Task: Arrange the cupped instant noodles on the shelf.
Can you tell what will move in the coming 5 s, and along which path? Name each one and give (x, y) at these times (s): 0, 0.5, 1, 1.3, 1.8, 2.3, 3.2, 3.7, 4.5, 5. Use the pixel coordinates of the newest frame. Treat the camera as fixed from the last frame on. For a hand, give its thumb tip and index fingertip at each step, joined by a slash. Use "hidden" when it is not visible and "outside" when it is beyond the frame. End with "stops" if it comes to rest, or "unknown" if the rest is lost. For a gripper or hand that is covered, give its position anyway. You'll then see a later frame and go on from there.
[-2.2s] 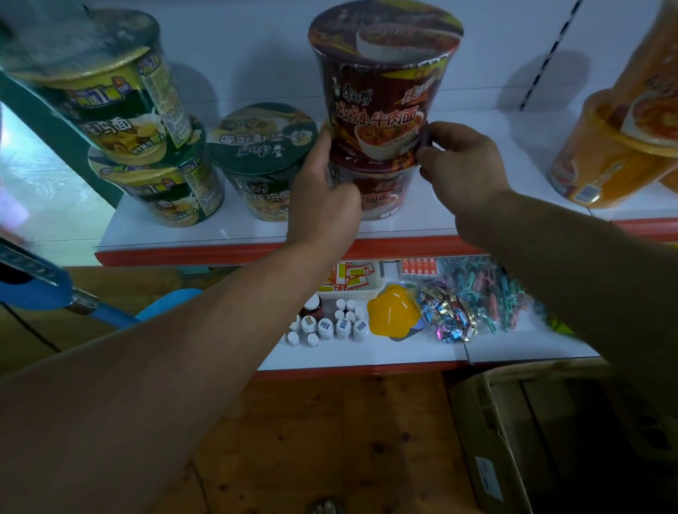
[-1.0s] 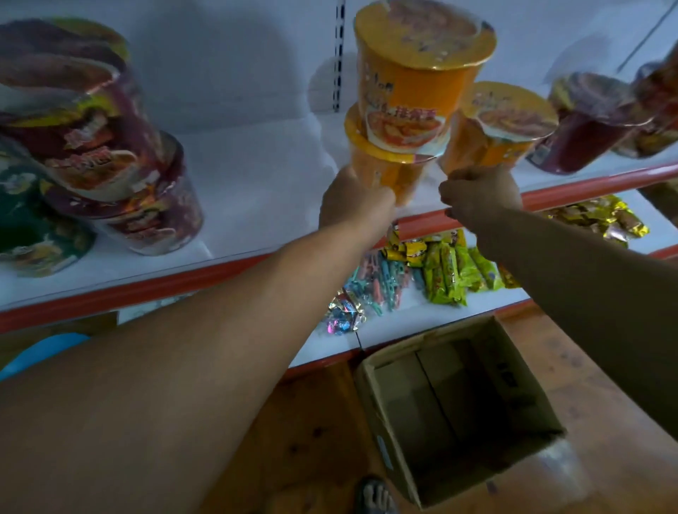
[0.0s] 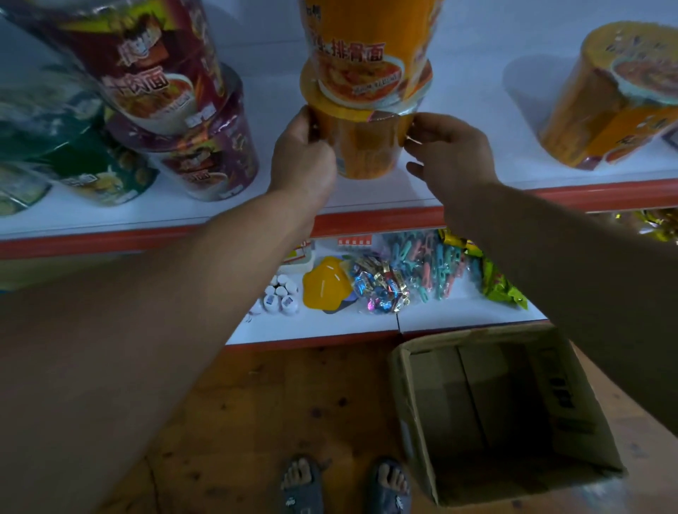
orange instant noodle cup: (368, 48) (343, 58) (341, 47) (343, 47) (340, 55) (327, 66) (321, 36) (321, 41) (314, 46) (310, 35)
orange instant noodle cup: (366, 138) (341, 137) (345, 125) (345, 122) (341, 130) (330, 151) (330, 155) (328, 152) stops
left hand: (321, 156)/(343, 116) (308, 168)/(319, 119) (310, 132)/(287, 98) (323, 130)/(309, 94) (314, 159)/(305, 111) (297, 188)/(296, 134) (281, 158)/(270, 73) (297, 199)/(310, 139) (297, 201)/(295, 133) (300, 202)/(302, 132)
right hand: (419, 157)/(405, 121) (396, 165)/(369, 125) (408, 150)/(408, 111) (404, 154)/(372, 125) (399, 164)/(392, 113) (394, 203)/(384, 147) (406, 156)/(380, 76) (393, 186)/(363, 125) (378, 161)/(368, 129) (368, 152)/(360, 139)

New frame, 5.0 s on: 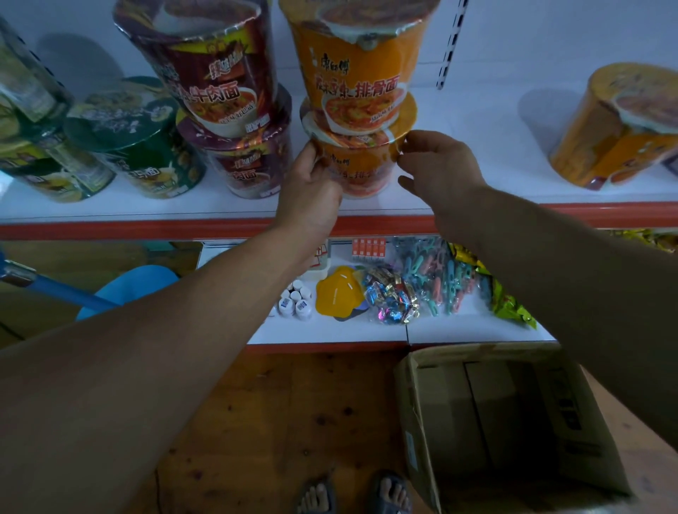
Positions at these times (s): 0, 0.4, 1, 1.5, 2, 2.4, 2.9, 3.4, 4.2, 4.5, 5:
orange instant noodle cup: (358, 61) (344, 77) stops
orange instant noodle cup: (614, 125) (614, 125) (614, 125) (616, 122) (524, 120) (514, 119) (508, 129) (516, 130) (517, 134) (509, 131) (509, 131)
left hand: (338, 200)/(343, 141) (350, 191)/(352, 171) (548, 204)/(528, 188) (626, 167)/(591, 130) (535, 161)/(529, 126) (497, 170)/(519, 133) (479, 188)/(504, 139) (489, 181)/(504, 128) (490, 178)/(491, 141) (548, 189)/(546, 185) outside
right hand: (399, 161)/(395, 148) (407, 160)/(413, 147) (637, 167)/(625, 163) (676, 178)/(674, 143) (589, 182)/(569, 144) (569, 175)/(550, 135) (581, 185)/(557, 156) (578, 186)/(549, 150) (572, 175)/(552, 146) (627, 164)/(625, 164) outside

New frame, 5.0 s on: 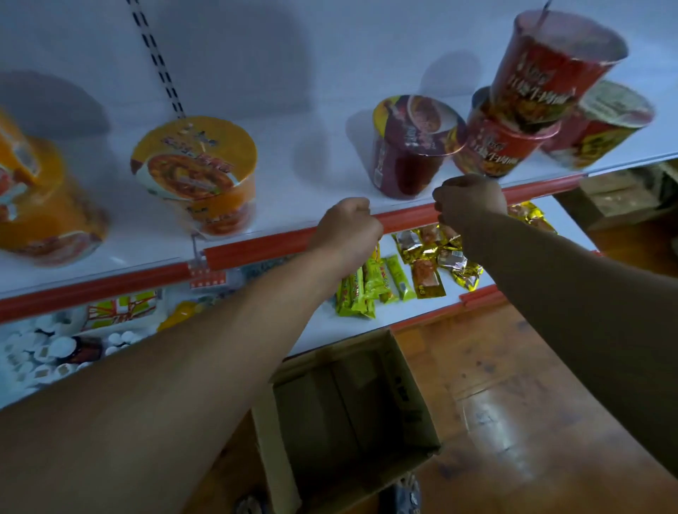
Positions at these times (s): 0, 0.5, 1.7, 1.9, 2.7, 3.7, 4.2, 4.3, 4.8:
purple instant noodle cup: (415, 143) (408, 142) (331, 148) (324, 150) (328, 158) (324, 161) stops
red instant noodle cup: (551, 72) (551, 72) (551, 72) (551, 72) (551, 72) (551, 72) (551, 72) (551, 72) (538, 88)
left hand: (385, 229)/(391, 213) (409, 191)/(403, 161) (314, 197)/(316, 170) (306, 195)/(304, 166) (311, 217)/(320, 188) (322, 221)/(343, 219) (460, 213)/(444, 195) (485, 197)/(461, 175) (505, 165)/(505, 142)
right hand: (435, 195)/(430, 195) (443, 174)/(429, 161) (388, 188)/(362, 161) (391, 189)/(369, 169) (372, 190)/(361, 173) (385, 194)/(379, 184) (503, 164)/(498, 169) (529, 163)/(520, 165) (531, 148)/(523, 136)

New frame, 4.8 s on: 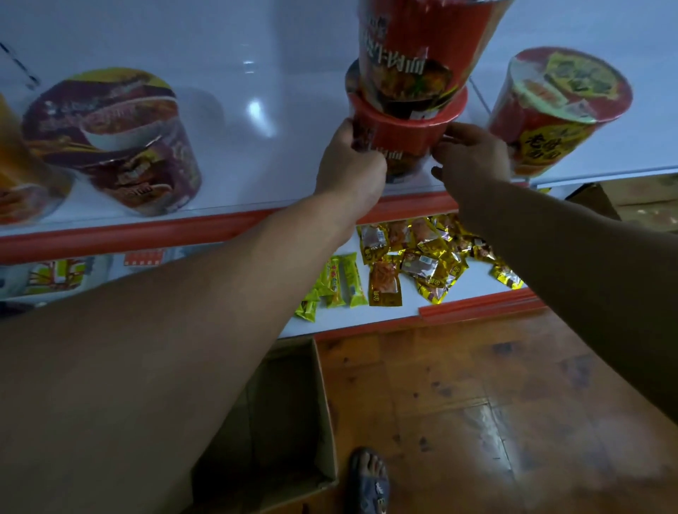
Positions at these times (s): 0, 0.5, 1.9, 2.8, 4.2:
red instant noodle cup: (422, 53) (298, 74) (271, 52) (276, 51) (235, 49)
red instant noodle cup: (403, 140) (295, 149) (280, 155) stops
left hand: (375, 167)/(385, 133) (265, 184)/(266, 157) (224, 162)/(221, 85) (238, 181)/(228, 96) (344, 213)/(348, 177)
right hand: (434, 144)/(428, 127) (346, 155)/(332, 128) (336, 127)/(288, 85) (329, 116)/(316, 70) (451, 141)/(439, 138)

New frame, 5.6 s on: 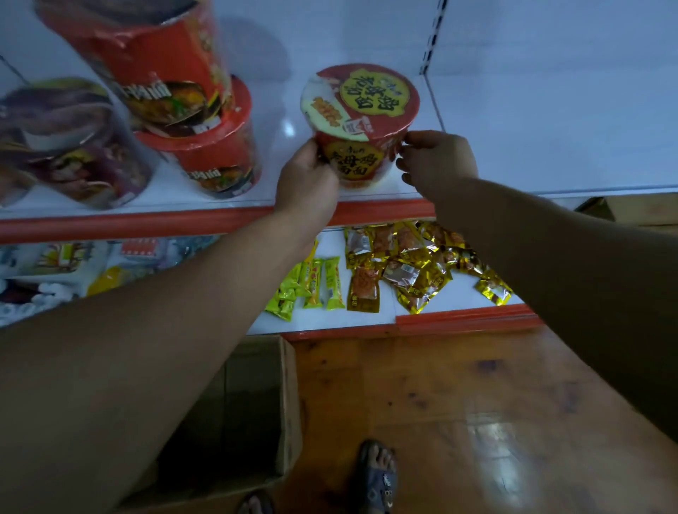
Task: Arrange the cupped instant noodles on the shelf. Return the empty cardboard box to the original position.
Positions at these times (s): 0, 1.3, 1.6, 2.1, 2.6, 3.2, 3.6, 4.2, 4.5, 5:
red and yellow instant noodle cup: (360, 122) (307, 133) (305, 136) (281, 144) stops
empty cardboard box: (225, 419) (225, 419) (225, 419) (225, 419) (225, 419) (225, 419) (236, 413) (252, 405) (288, 412) outside
left hand: (332, 177)/(345, 135) (279, 198)/(289, 143) (280, 200)/(291, 144) (273, 200)/(280, 164) (165, 310)/(165, 315) (137, 431)/(135, 415) unknown
right hand: (403, 156)/(389, 142) (370, 175)/(358, 143) (368, 170)/(362, 141) (361, 180)/(350, 177) (290, 279)/(299, 291) (243, 407)/(250, 403) unknown

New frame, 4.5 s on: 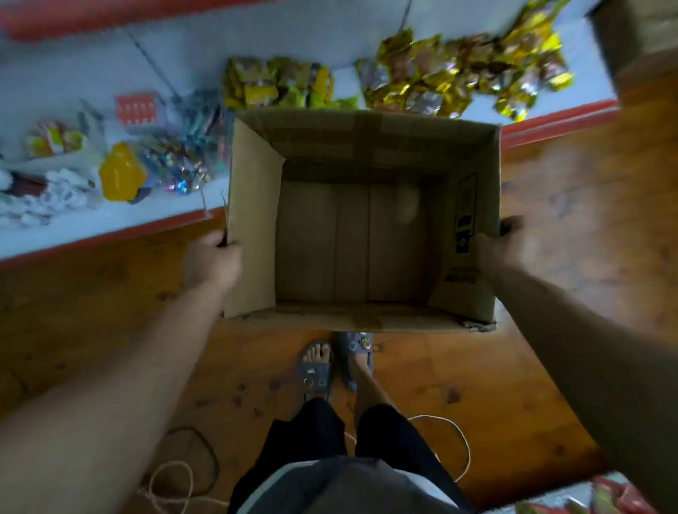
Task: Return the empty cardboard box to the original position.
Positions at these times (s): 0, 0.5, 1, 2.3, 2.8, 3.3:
empty cardboard box: (362, 223) (638, 232) outside outside outside outside
left hand: (238, 242)/(239, 234) (583, 138)/(566, 144) outside outside outside outside
right hand: (476, 234)/(489, 228) outside outside outside outside outside

